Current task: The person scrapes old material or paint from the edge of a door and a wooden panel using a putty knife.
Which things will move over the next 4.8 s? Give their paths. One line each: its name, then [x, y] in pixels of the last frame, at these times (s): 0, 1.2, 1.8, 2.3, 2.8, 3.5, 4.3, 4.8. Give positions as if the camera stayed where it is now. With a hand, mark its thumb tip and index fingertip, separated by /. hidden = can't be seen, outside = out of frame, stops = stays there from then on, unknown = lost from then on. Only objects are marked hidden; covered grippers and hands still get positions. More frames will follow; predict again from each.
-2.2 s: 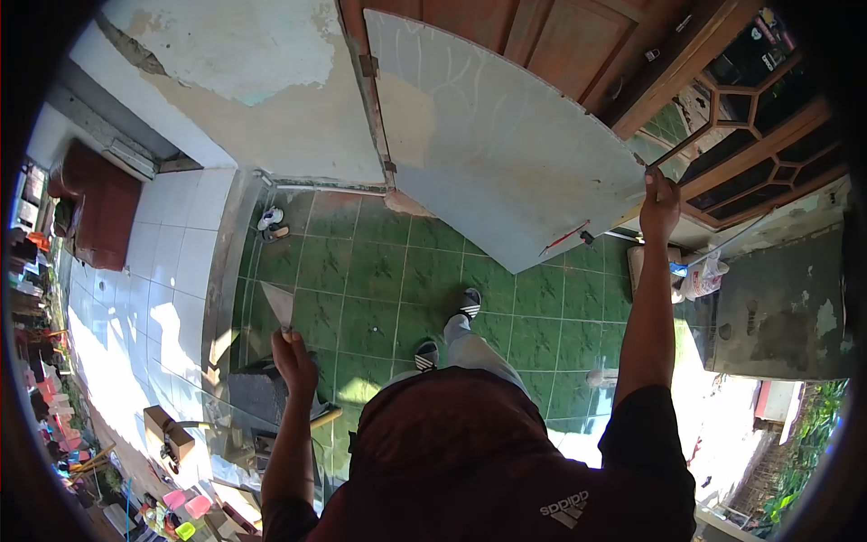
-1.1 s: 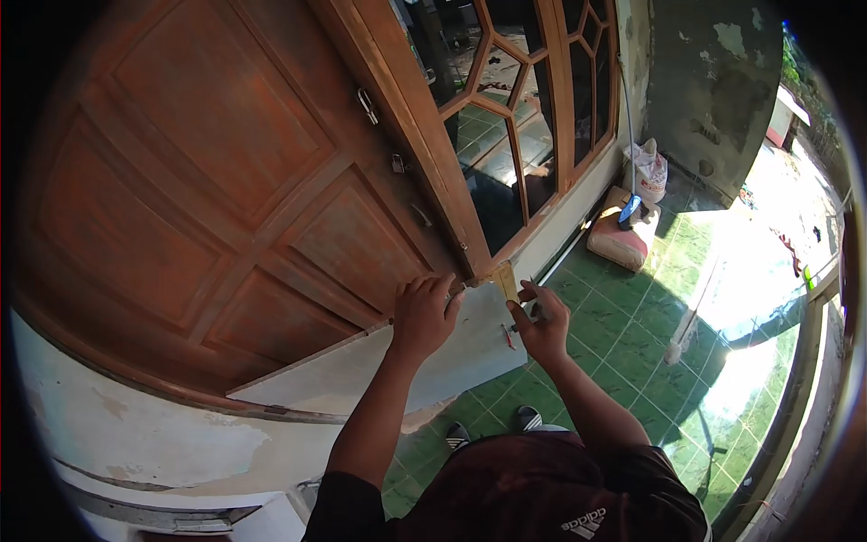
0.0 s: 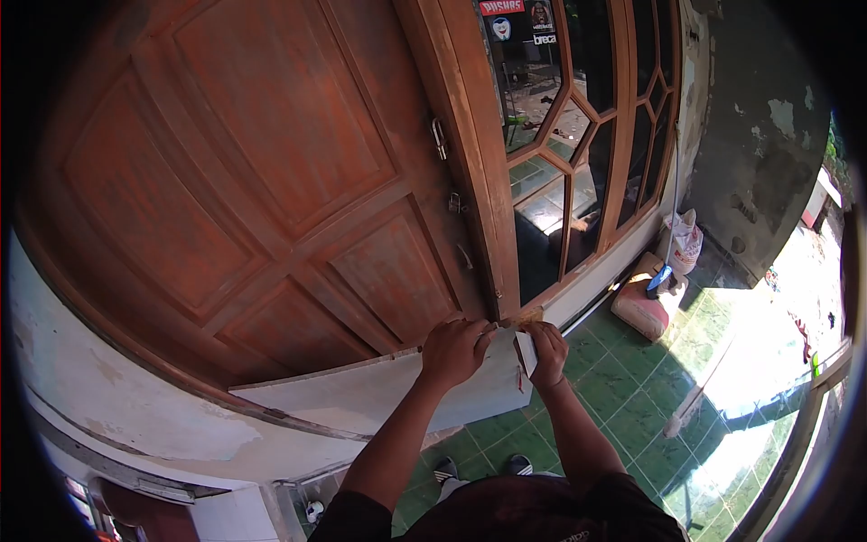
gray wooden panel: [400, 390] [393, 388] [387, 386] [394, 382] [442, 375] [447, 376] [441, 377] [435, 373]
putty knife: [526, 352] [519, 353] [511, 350] [525, 397] [552, 427] [601, 451] [544, 365] [525, 441]
long white strip of peeled covering: hidden hidden hidden [519, 354] [540, 375] [536, 354] [529, 360] [512, 427]
left hand: [491, 335]/[484, 325] [490, 332]/[482, 323] [487, 321]/[482, 320] [484, 313]/[478, 311] [483, 306]/[477, 305] [482, 303]/[475, 301] [486, 311]/[479, 308] [477, 298]/[472, 299]
right hand: [518, 342]/[525, 325] [513, 341]/[520, 321] [511, 346]/[513, 329] [525, 397]/[528, 386] [563, 431]/[556, 420] [596, 456]/[598, 455] [528, 367]/[533, 371] [528, 443]/[526, 435]

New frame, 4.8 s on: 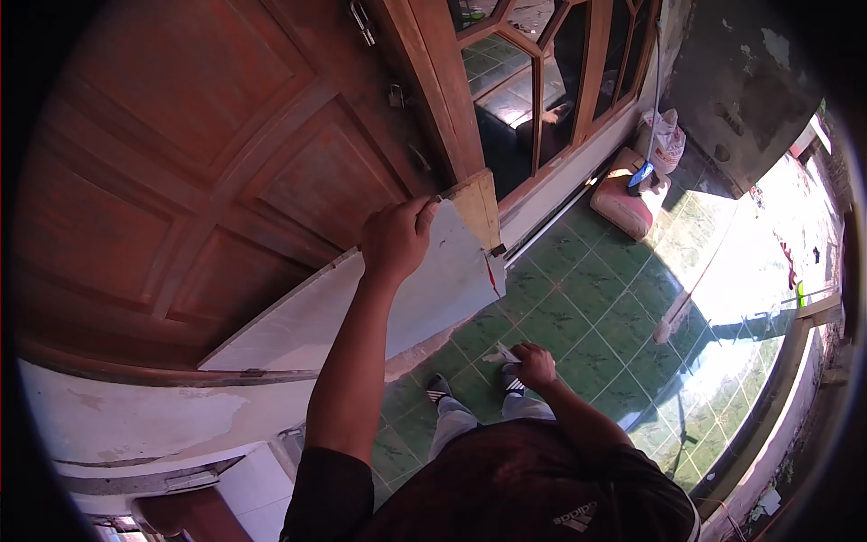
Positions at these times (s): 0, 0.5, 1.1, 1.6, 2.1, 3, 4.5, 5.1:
gray wooden panel: [397, 305] [393, 298] [372, 305] [327, 316] [331, 317] [338, 310] [325, 322] [325, 322]
putty knife: [513, 362] [605, 327] [468, 233] [461, 209] [462, 203] [473, 226] [433, 258] [475, 234]
long white strip of peeled covering: [497, 355] hidden hidden [579, 367] stops
left hand: [434, 207]/[429, 208] [429, 206]/[429, 203] [419, 228]/[418, 216] [412, 219]/[413, 217] [407, 220]/[410, 219] [431, 244]/[428, 243] [401, 234]/[402, 220] [413, 244]/[412, 233]
right hand: [518, 364]/[514, 354] [598, 329]/[601, 332] [461, 236]/[456, 199] [453, 213]/[445, 195] [452, 207]/[451, 199] [443, 227]/[446, 229] [442, 245]/[424, 225] [463, 240]/[473, 216]

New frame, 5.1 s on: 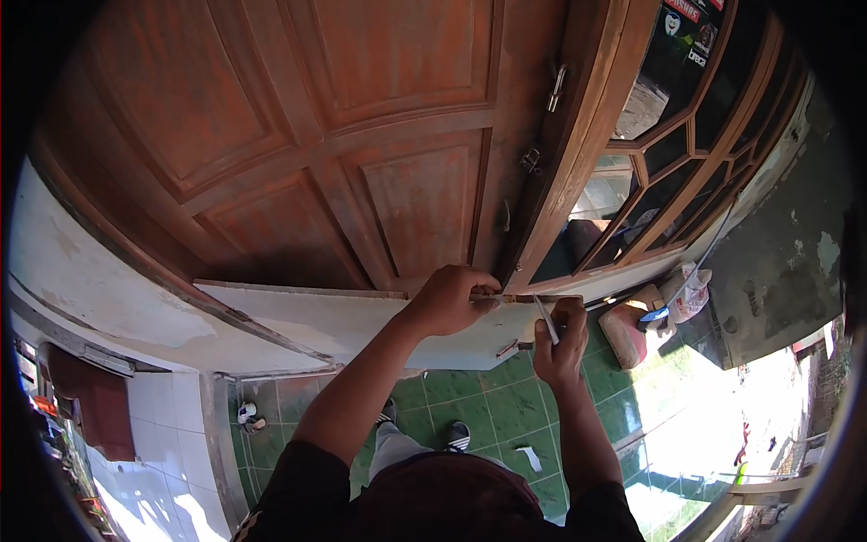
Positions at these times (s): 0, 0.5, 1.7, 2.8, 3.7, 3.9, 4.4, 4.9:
gray wooden panel: [373, 325] [389, 364] [428, 388] [365, 354] [361, 330] [359, 329] [362, 327] [372, 323]
putty knife: [547, 321] [559, 375] [528, 463] [527, 373] [517, 336] [493, 367] [509, 318] [504, 339]
left hand: [492, 302]/[493, 291] [489, 402]/[490, 388] [467, 464]/[471, 453] [493, 383]/[485, 362] [491, 307]/[480, 285] [492, 296]/[479, 276] [491, 286]/[477, 268] [493, 278]/[477, 260]
right hand: [535, 321]/[553, 306] [559, 391]/[548, 357] [535, 486]/[501, 456] [530, 380]/[519, 361] [534, 331]/[521, 314] [508, 360]/[500, 348] [519, 308]/[512, 288] [514, 330]/[513, 319]

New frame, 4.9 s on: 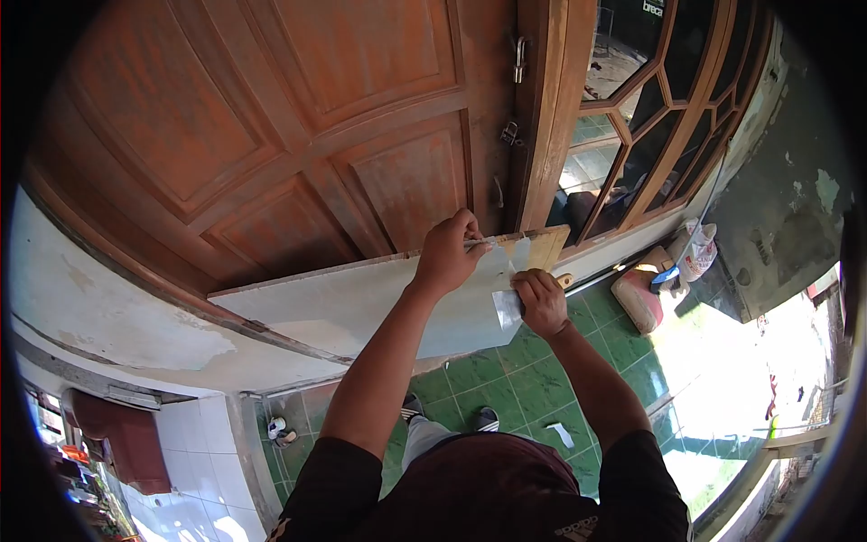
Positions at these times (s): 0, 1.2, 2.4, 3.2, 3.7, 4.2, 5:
putty knife: [511, 306] [526, 264] [526, 271] [523, 290] [554, 272] [530, 276] [525, 280]
left hand: [489, 246]/[471, 231] [489, 252]/[487, 242] stops
right hand: [519, 296]/[516, 286] [522, 261]/[530, 246] [522, 259]/[531, 250] [522, 285]/[526, 270] [535, 263]/[543, 254] [526, 269]/[534, 247] [530, 274]/[531, 246]

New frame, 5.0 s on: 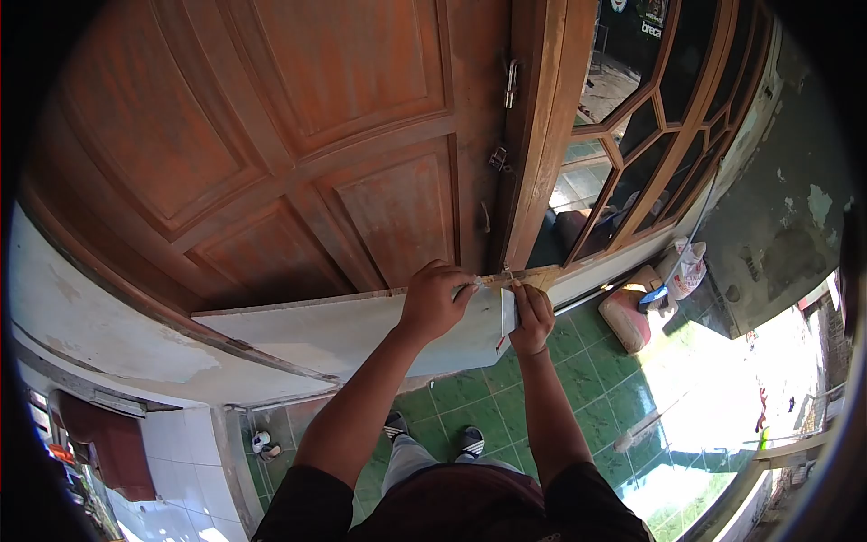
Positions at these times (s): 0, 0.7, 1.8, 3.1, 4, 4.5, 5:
gray wooden panel: [368, 335] [375, 335] [403, 350] [366, 338] [414, 347] [409, 352] [371, 339]
putty knife: [509, 312] [491, 325] [548, 294] [536, 281] [539, 281] [532, 318] [504, 317]
left hand: [473, 287]/[471, 278] [473, 287]/[473, 274] [444, 268]/[440, 267] stops
right hand: [515, 306]/[516, 279] [497, 330]/[493, 310] [550, 303]/[560, 301] [550, 288]/[547, 277] [530, 310]/[529, 304] [523, 307]/[539, 288] [517, 301]/[516, 281]

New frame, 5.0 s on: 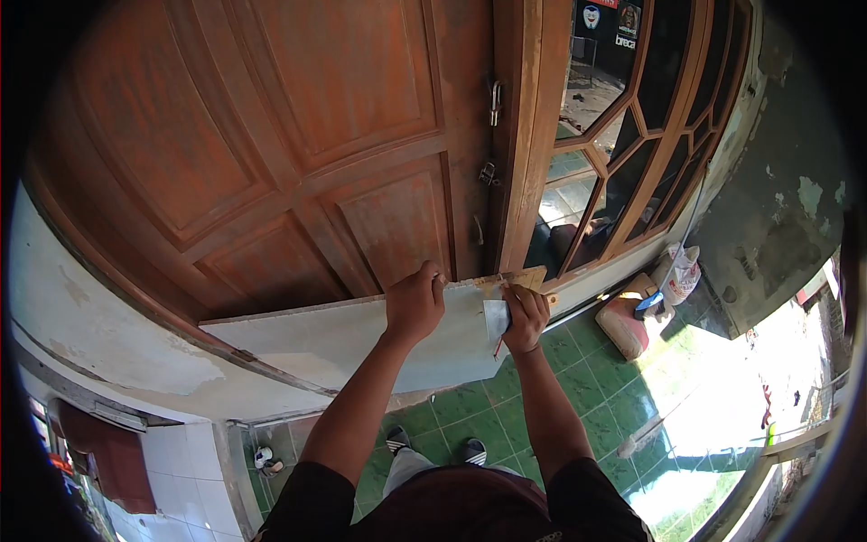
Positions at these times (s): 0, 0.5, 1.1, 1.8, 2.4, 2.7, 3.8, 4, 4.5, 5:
putty knife: [497, 318] [499, 344] [516, 387] [516, 313] [515, 284] [467, 340] [501, 325] [497, 321] [498, 369] [535, 369]
small white scrap of peeled covering: hidden hidden [456, 302] [438, 294] [441, 274] [441, 278] [443, 278] [442, 277] [442, 276] [494, 353]
left hand: [440, 277]/[436, 276] [439, 277]/[436, 276] [453, 294]/[453, 288] [441, 298]/[437, 302] [442, 278]/[433, 287] [444, 283]/[434, 290] [443, 284]/[436, 288] [443, 284]/[434, 290] [442, 280]/[432, 289] [495, 358]/[496, 351]
right hand: [508, 303]/[507, 284] [507, 337]/[504, 324] [495, 394]/[496, 392] [514, 320]/[528, 287] [526, 292]/[521, 284] [457, 348]/[469, 317] [503, 294]/[505, 292] [501, 294]/[505, 291] [505, 367]/[501, 356] [506, 366]/[512, 354]

